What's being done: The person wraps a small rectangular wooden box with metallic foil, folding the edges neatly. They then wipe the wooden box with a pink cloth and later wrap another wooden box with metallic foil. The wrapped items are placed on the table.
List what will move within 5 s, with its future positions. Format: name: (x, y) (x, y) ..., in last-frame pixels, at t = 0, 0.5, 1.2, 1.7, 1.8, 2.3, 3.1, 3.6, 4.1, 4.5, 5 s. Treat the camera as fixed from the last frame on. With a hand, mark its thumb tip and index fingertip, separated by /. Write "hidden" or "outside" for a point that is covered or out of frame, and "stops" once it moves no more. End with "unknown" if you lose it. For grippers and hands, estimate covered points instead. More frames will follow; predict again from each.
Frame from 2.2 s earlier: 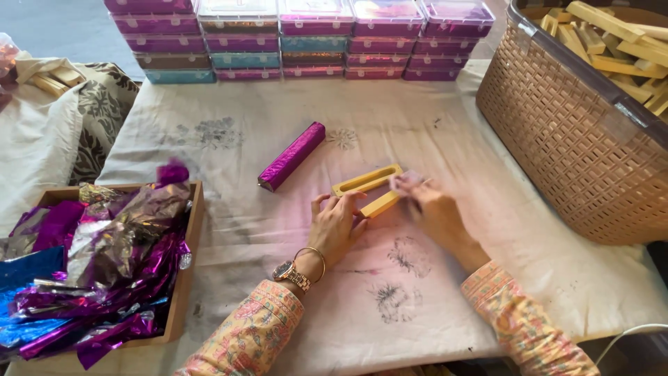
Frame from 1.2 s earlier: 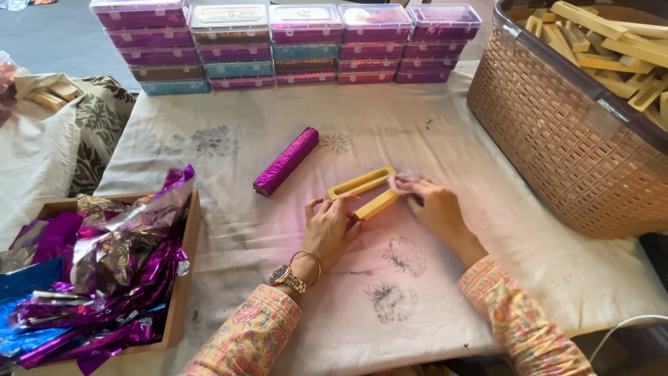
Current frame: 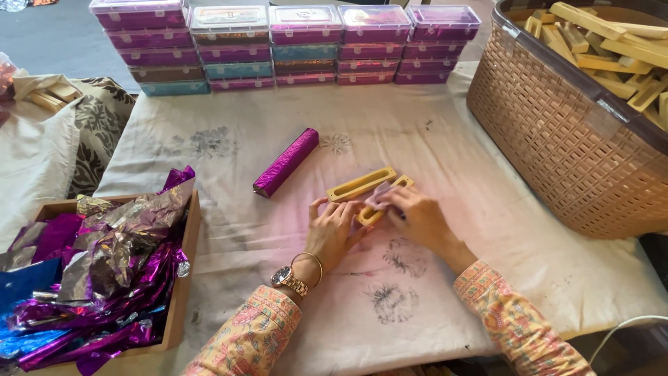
pink cloth: (379, 197) (368, 207) (381, 200) (374, 195) (394, 183) (381, 193) (396, 185) (394, 183) (389, 192) (369, 202) (380, 193)
left hand: (369, 226)/(361, 209) (360, 224)/(359, 203) (360, 224)/(356, 206) (359, 223)/(351, 199) stops
right hand: (389, 210)/(382, 198) (379, 219)/(369, 205) (390, 209)/(384, 195) (384, 216)/(368, 201) (397, 205)/(385, 189) (389, 215)/(375, 199) (400, 206)/(391, 193) (401, 204)/(385, 192) (396, 206)/(384, 200) (381, 221)/(368, 212) (389, 209)/(376, 200)

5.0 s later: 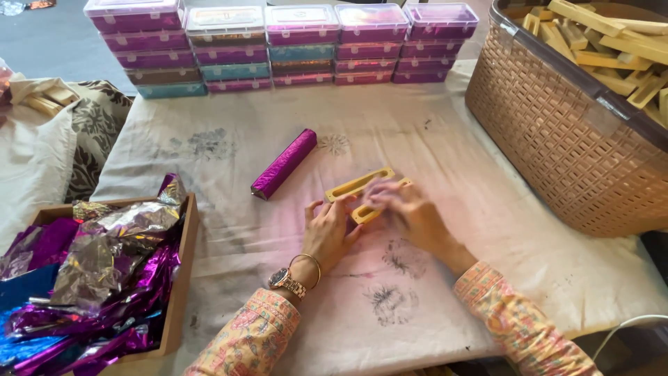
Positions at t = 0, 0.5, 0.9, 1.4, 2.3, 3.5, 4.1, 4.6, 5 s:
pink cloth: (380, 192) (392, 185) (391, 189) (364, 196) (403, 181) (395, 184) (395, 191) (364, 215) (367, 208)
left hand: (361, 226)/(352, 197) (362, 225)/(352, 198) (362, 225)/(351, 201) (351, 219)/(344, 207) (353, 220)/(348, 196) (359, 224)/(350, 194) (357, 224)/(351, 193) (356, 213)/(354, 209) (359, 224)/(353, 204)
right hand: (390, 208)/(376, 199) (402, 204)/(383, 188) (401, 207)/(385, 196) (379, 219)/(360, 203) (405, 200)/(395, 187) (399, 203)/(389, 189) (400, 207)/(392, 200) (383, 222)/(372, 211) (383, 219)/(368, 209)

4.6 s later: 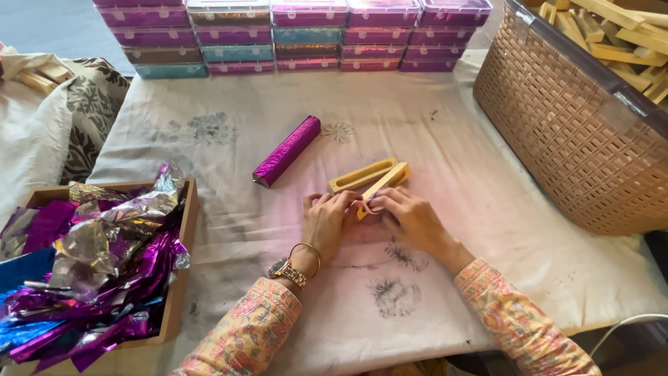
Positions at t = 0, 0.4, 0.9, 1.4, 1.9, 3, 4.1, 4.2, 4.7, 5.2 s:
slotted wooden box: (383, 188) (382, 183) (381, 187) (438, 161) (445, 166) stops
slotted wooden box: (363, 174) (363, 174) (363, 174) (364, 179) (382, 198) (384, 195) stops
pink cloth: (368, 206) (372, 199) (394, 181) (449, 165) (386, 194) (386, 193) (377, 199) (394, 187) (379, 198) (361, 201)
left hand: (360, 204)/(358, 199) (363, 214)/(357, 194) (364, 210)/(356, 190) (350, 205)/(345, 188) (373, 226)/(363, 187) (365, 220)/(359, 194) (365, 220)/(354, 185) stops
right hand: (387, 213)/(377, 202) (387, 210)/(373, 200) (397, 190)/(395, 180) (447, 174)/(447, 162) (393, 210)/(382, 199) (396, 207)/(383, 198) (386, 214)/(373, 205) (397, 203)/(386, 196) (389, 210)/(376, 199) (378, 215)/(363, 201)

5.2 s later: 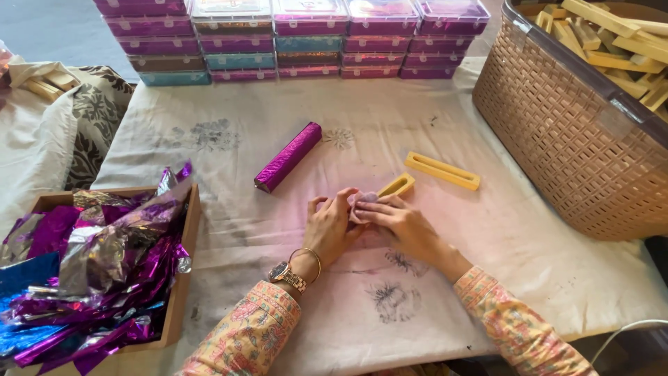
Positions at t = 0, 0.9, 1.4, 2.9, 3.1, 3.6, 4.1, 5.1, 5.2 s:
pink cloth: (361, 206) (400, 181) (395, 190) (364, 209) (389, 192) (381, 200) (376, 205) (376, 202) (371, 206)
right hand: (377, 220)/(362, 206) (404, 201)/(393, 189) (401, 201)/(392, 189) (375, 226)/(360, 212) (392, 211)/(379, 199) (389, 214)/(377, 205) (385, 215)/(373, 208) (388, 216)/(377, 206) (381, 221)/(368, 211)

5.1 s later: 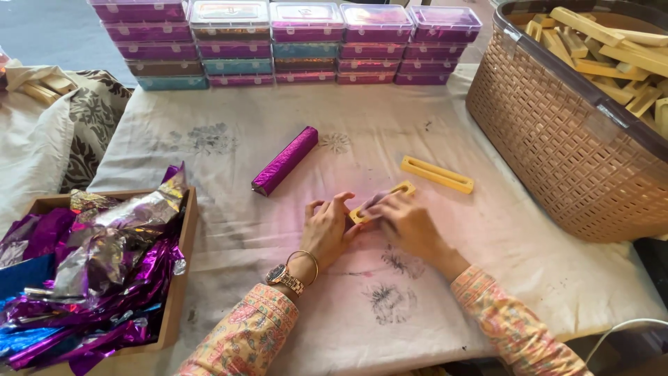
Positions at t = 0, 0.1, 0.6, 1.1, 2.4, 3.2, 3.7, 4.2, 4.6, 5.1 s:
pink cloth: (373, 205) (367, 209) (372, 207) (408, 176) (360, 208) (403, 184) (402, 186) (387, 196) (363, 200) (365, 201)
left hand: (361, 225)/(350, 194) (361, 225)/(350, 194) (362, 226)/(353, 196) (360, 220)/(357, 207) (355, 223)/(352, 192) (355, 224)/(352, 189) (356, 224)/(353, 190) (354, 223)/(351, 189) (353, 213)/(348, 194) (355, 221)/(356, 193)
right hand: (384, 218)/(374, 208) (377, 223)/(365, 213) (384, 219)/(371, 210) (411, 191)/(403, 181) (376, 223)/(359, 209) (402, 203)/(390, 188) (401, 206)/(388, 191) (393, 212)/(381, 203) (387, 213)/(371, 200) (380, 218)/(365, 203)

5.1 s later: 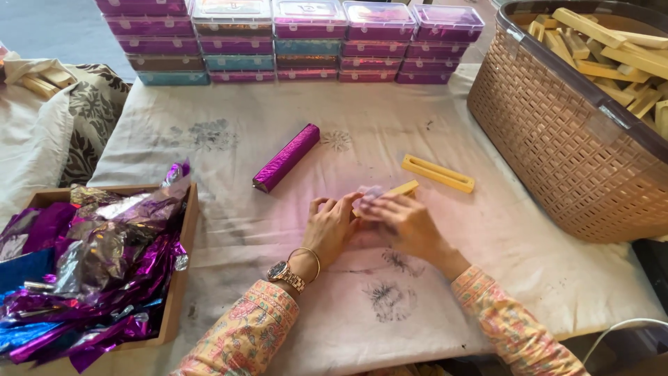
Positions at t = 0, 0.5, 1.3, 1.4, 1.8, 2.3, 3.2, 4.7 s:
pink cloth: (368, 201) (389, 188) (391, 197) (403, 192) (364, 203) (369, 203) (398, 184) (392, 198)
right hand: (382, 218)/(368, 203) (398, 205)/(389, 192) (397, 207)/(389, 200) (406, 200)/(399, 195) (378, 222)/(363, 208) (383, 220)/(369, 211) (404, 200)/(395, 189) (396, 206)/(389, 200)

